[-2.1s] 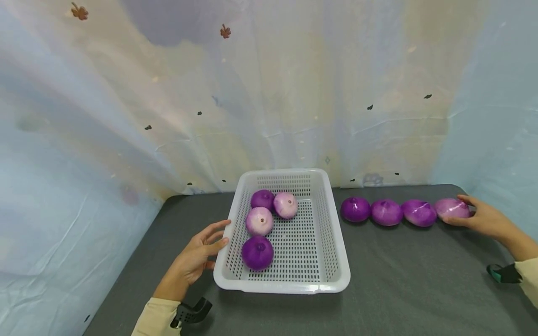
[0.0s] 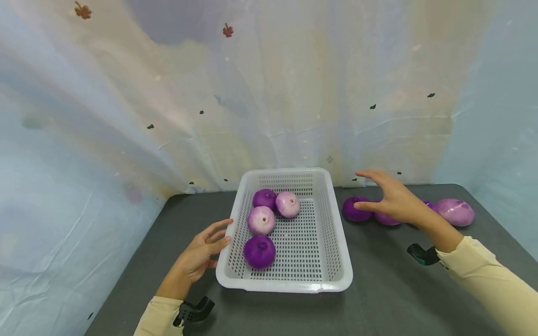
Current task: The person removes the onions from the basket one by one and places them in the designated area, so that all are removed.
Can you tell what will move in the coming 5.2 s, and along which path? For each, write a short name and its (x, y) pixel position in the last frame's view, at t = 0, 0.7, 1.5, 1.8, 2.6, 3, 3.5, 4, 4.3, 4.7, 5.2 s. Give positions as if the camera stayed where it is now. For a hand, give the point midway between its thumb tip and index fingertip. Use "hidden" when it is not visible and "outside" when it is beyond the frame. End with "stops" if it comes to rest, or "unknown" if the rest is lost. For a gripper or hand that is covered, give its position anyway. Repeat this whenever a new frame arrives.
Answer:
purple onion with a pale underside: (288, 204) (288, 204) (288, 204) (288, 204) (288, 214) (288, 219) (291, 219) (290, 213) (290, 210) (289, 206) (289, 205)
right hand: (353, 191) (307, 198) (284, 200) (284, 205) (286, 219) (285, 222) (286, 223) (282, 217) (283, 214) (283, 207) (283, 208)

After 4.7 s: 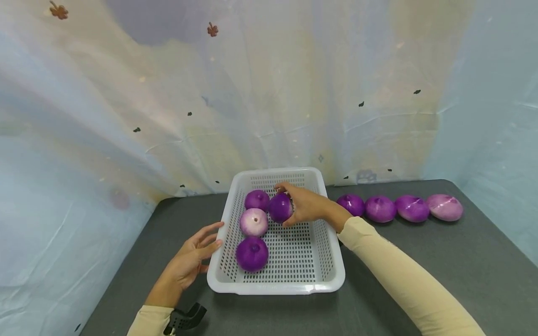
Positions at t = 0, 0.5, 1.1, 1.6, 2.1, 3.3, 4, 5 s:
purple onion with a pale underside: (281, 207) (280, 206) (279, 203) (287, 189) (309, 193) (351, 208) (359, 227) (359, 234)
right hand: (275, 208) (275, 209) (275, 205) (285, 190) (306, 194) (350, 208) (358, 228) (358, 235)

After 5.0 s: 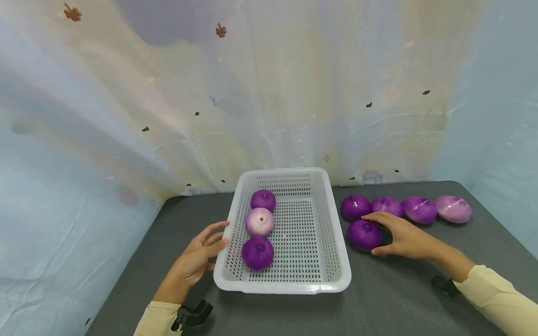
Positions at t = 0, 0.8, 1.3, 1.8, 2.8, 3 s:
right hand: (363, 236) (363, 236) (363, 235) (357, 220) (262, 215) (250, 225)

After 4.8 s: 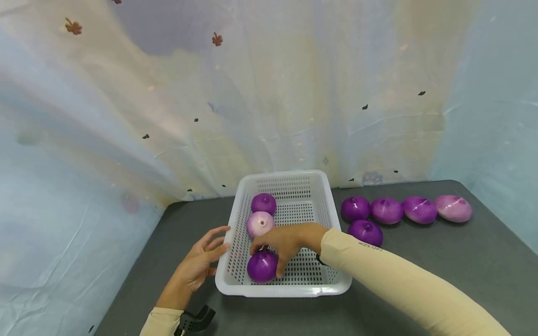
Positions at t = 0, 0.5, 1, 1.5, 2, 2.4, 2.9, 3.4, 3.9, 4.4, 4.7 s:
large dark purple onion: (262, 266) (265, 261) (266, 237) (272, 234) (285, 229) (294, 228) (308, 225) (331, 220) (354, 218) (380, 217) (391, 220)
right hand: (260, 268) (260, 264) (261, 240) (268, 237) (280, 233) (291, 232) (304, 227) (328, 222) (350, 220) (377, 219) (387, 221)

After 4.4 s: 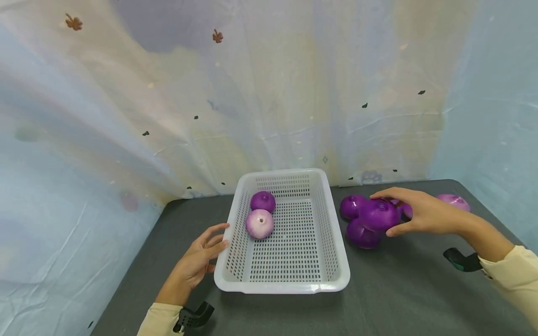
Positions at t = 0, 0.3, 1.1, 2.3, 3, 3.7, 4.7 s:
large dark purple onion: (379, 215) (389, 218) (402, 231) (400, 237) stops
right hand: (376, 216) (386, 219) (400, 233) (396, 240) (396, 239) stops

